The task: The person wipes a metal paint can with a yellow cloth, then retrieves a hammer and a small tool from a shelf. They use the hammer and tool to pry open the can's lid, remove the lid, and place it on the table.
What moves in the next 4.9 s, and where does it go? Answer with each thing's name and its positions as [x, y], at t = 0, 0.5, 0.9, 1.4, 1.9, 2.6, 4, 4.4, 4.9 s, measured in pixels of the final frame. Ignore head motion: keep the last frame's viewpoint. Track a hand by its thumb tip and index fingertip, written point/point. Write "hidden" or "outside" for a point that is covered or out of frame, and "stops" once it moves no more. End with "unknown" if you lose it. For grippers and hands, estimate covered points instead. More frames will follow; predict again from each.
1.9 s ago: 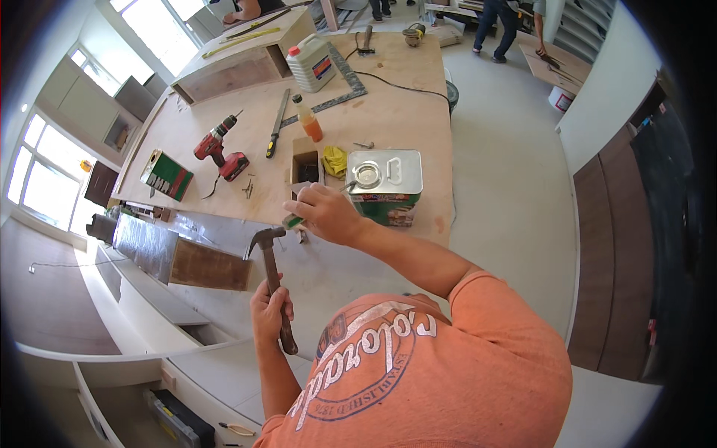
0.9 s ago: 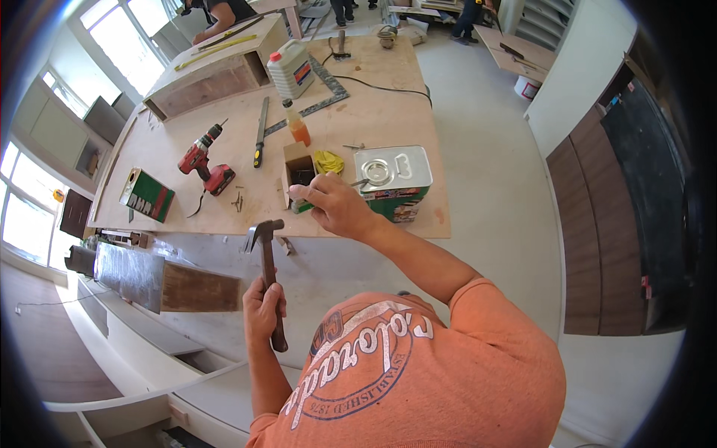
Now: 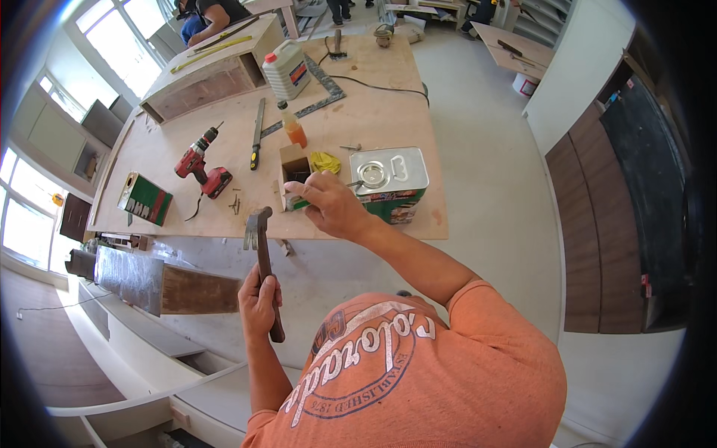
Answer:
claw hammer with wooden handle: [264, 264] [263, 263] [250, 254] [270, 251] [260, 268] [295, 264] [293, 272] [307, 261] [314, 244]
green-handled screwdriver: [317, 196] [319, 194] [317, 192] [315, 195] [318, 202] [321, 205] [333, 209] [336, 212] [349, 200]
left hand: [270, 276]/[271, 260] [268, 275]/[269, 258] [256, 268]/[253, 253] [284, 264]/[267, 248] [274, 270]/[256, 259] [303, 266]/[293, 252] [307, 267]/[299, 264] [321, 258]/[319, 259] [318, 234]/[323, 236]
right hand: [311, 208]/[290, 186] [310, 205]/[291, 182] [307, 201]/[290, 178] [307, 208]/[287, 187] [305, 215]/[289, 200] [309, 214]/[292, 208] [321, 222]/[310, 216] [324, 225]/[320, 223] [332, 234]/[330, 231]

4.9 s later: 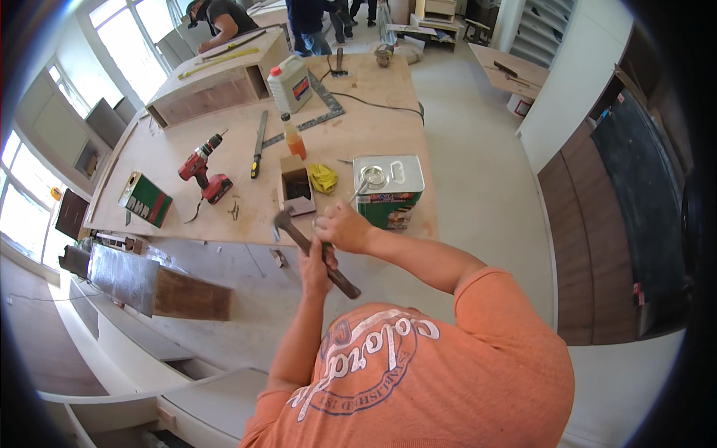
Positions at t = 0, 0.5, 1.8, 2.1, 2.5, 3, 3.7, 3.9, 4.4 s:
claw hammer with wooden handle: [310, 249] [300, 252] [259, 307] [258, 308] [256, 307] [264, 303] [269, 304] [265, 301] [261, 278]
green-handled screwdriver: [345, 208] [341, 217] [283, 281] [283, 283] [281, 280] [289, 279] [291, 277] [278, 270] [263, 243]
round metal seal lid with yellow underside: [373, 176] [373, 176] [375, 176] [371, 164] [372, 121] [405, 153] [398, 154] [394, 162] [397, 163]
left hand: [315, 239]/[319, 242] [310, 248]/[310, 248] [269, 302]/[267, 303] [270, 304]/[268, 305] [266, 301]/[265, 303] [274, 299]/[271, 300] [278, 297]/[277, 299] [272, 290]/[271, 292] [263, 264]/[263, 266]
right hand: [328, 240]/[327, 237] [322, 251]/[313, 243] [376, 165]/[376, 167] [374, 157]/[374, 156] [385, 116]/[381, 112] [410, 145]/[409, 137] [410, 149]/[405, 142] [407, 158]/[403, 153] [416, 167]/[412, 162]

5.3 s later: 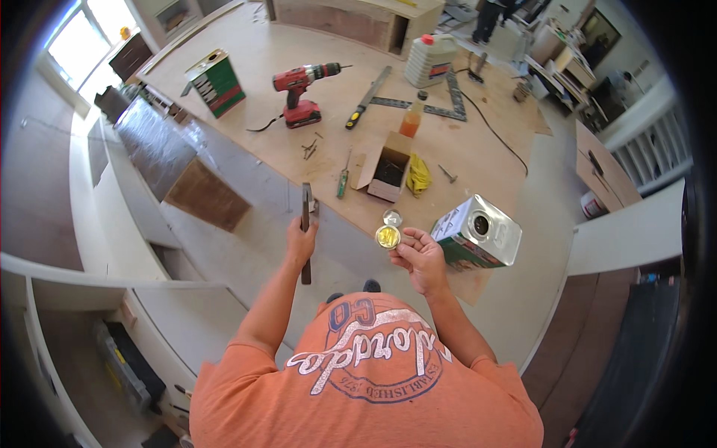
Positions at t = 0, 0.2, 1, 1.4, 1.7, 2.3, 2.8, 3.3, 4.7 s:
claw hammer with wooden handle: [306, 227] [297, 247] [332, 176] [302, 210] [178, 304] [137, 367] [127, 378] [133, 377] [122, 359]
green-handled screwdriver: [344, 176] [344, 176] [320, 190] [308, 198] hidden hidden hidden hidden hidden
round metal seal lid with yellow underside: [388, 236] [376, 233] [394, 239] [372, 214] [293, 229] [181, 287] [177, 269] [179, 262] [180, 262]
black toolbox with clear lid and yellow handle: [129, 364] [129, 364] [129, 364] [129, 364] [129, 364] [129, 364] [98, 383] [106, 379] [122, 368]
left hand: [314, 222]/[309, 224] [306, 244]/[300, 246] [336, 189]/[329, 182] [310, 212]/[301, 208] [190, 314]/[181, 312] [145, 368]/[138, 369] [136, 389]/[130, 388] [134, 388]/[133, 386] [118, 365]/[109, 371]
right hand: [401, 245]/[404, 231] [390, 240]/[389, 228] [408, 244]/[407, 230] [385, 219]/[382, 203] [305, 230]/[299, 215] [187, 282]/[180, 274] [183, 262]/[176, 255] [185, 255]/[180, 247] [186, 256]/[180, 247]

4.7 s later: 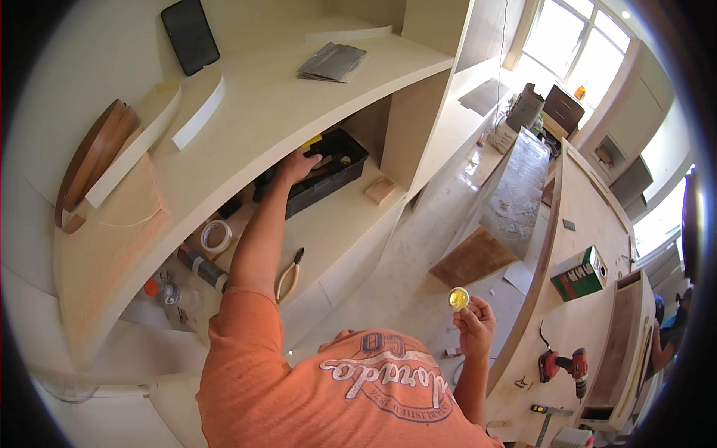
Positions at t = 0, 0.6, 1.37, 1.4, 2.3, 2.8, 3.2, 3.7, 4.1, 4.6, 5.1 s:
round metal seal lid with yellow underside: [458, 298] [450, 295] [420, 275] [420, 276] [434, 290] [421, 282] [447, 294] [455, 294] [445, 300] [460, 378] [480, 407]
pliers with cream handles: [290, 274] [290, 274] [290, 274] [290, 274] [306, 259] [351, 183] [347, 172] hidden hidden hidden hidden
left hand: [314, 158]/[304, 140] [301, 203]/[298, 203] [273, 246]/[271, 242] [269, 256]/[270, 254] [306, 268]/[301, 257] [352, 193]/[349, 175] [342, 181]/[343, 163] [329, 172]/[331, 164] [338, 194]/[330, 196] [406, 348]/[405, 346] [448, 379]/[446, 377]
right hand: [466, 309]/[472, 298] [458, 305]/[464, 294] [433, 282]/[436, 271] [433, 284]/[435, 272] [444, 299]/[447, 288] [432, 290]/[435, 278] [455, 304]/[459, 293] [462, 304]/[467, 294] [454, 312]/[455, 301] [457, 390]/[463, 383] [477, 419]/[484, 413]

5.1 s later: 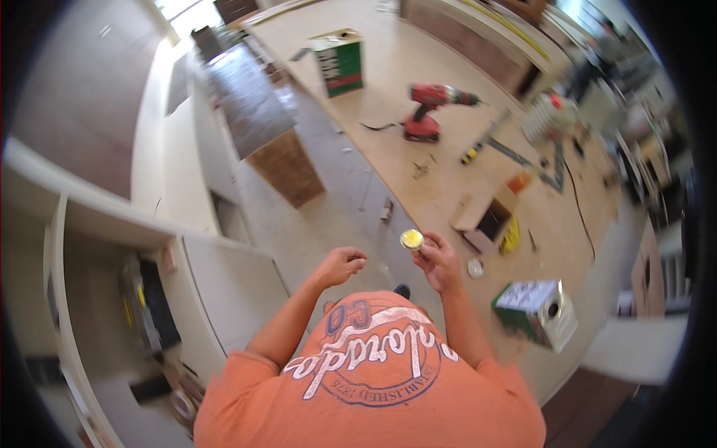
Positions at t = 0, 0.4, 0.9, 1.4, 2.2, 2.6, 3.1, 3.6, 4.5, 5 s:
round metal seal lid with yellow underside: [412, 239] [389, 215] [314, 172] [302, 124] [310, 126] [342, 135] [347, 142] [332, 152] [289, 145] [333, 139]
silver screw cap: [475, 268] [475, 268] [475, 268] [475, 268] [475, 268] [475, 268] [475, 268] [473, 271] [386, 141] [386, 141]
left hand: [364, 260]/[365, 258] [312, 275]/[313, 274] [260, 263]/[264, 263] [235, 184]/[239, 186] [299, 135]/[306, 135] [334, 139]/[340, 140] [338, 142]/[342, 143] [325, 156]/[328, 155] [280, 148]/[284, 146] [325, 145]/[329, 144]
right hand: [425, 247]/[425, 234] [403, 215]/[401, 202] [324, 170]/[324, 161] [309, 122]/[311, 118] [308, 129]/[323, 132] [345, 146]/[357, 148] [534, 331]/[552, 328] [467, 273]/[484, 267] [447, 215]/[461, 208] [445, 225]/[454, 218]

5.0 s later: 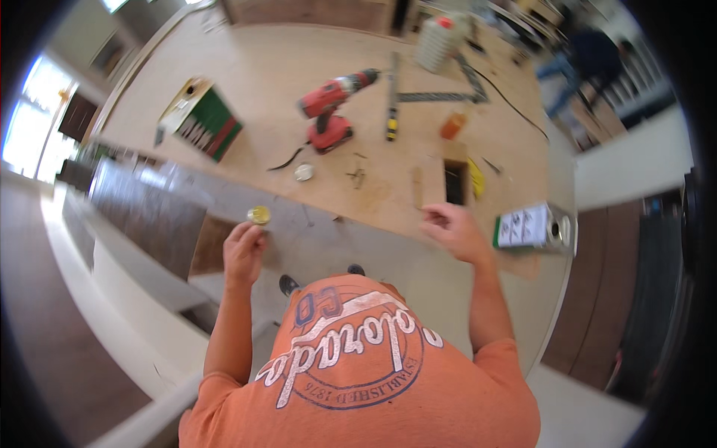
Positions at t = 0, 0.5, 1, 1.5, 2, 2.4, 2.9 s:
green metal can with silver top: [533, 228] hidden hidden hidden [543, 239] [530, 228] [535, 253]
round metal seal lid with yellow underside: [259, 215] [263, 350] [282, 446] [273, 447] [307, 359] [368, 315] [322, 328]
silver screw cap: [304, 171] [311, 159] [264, 419] [260, 431] [256, 443] stops
left hand: [256, 228]/[258, 223] [272, 357]/[273, 353] outside/[292, 447] outside [306, 373]/[307, 369] [373, 327]/[371, 320] [328, 337]/[328, 333]
right hand: [425, 228]/[426, 212] [312, 166]/[307, 152] [275, 413]/[256, 409] [329, 370]/[312, 359] [554, 252]/[574, 203] [548, 247]/[553, 195] [555, 263]/[558, 205]

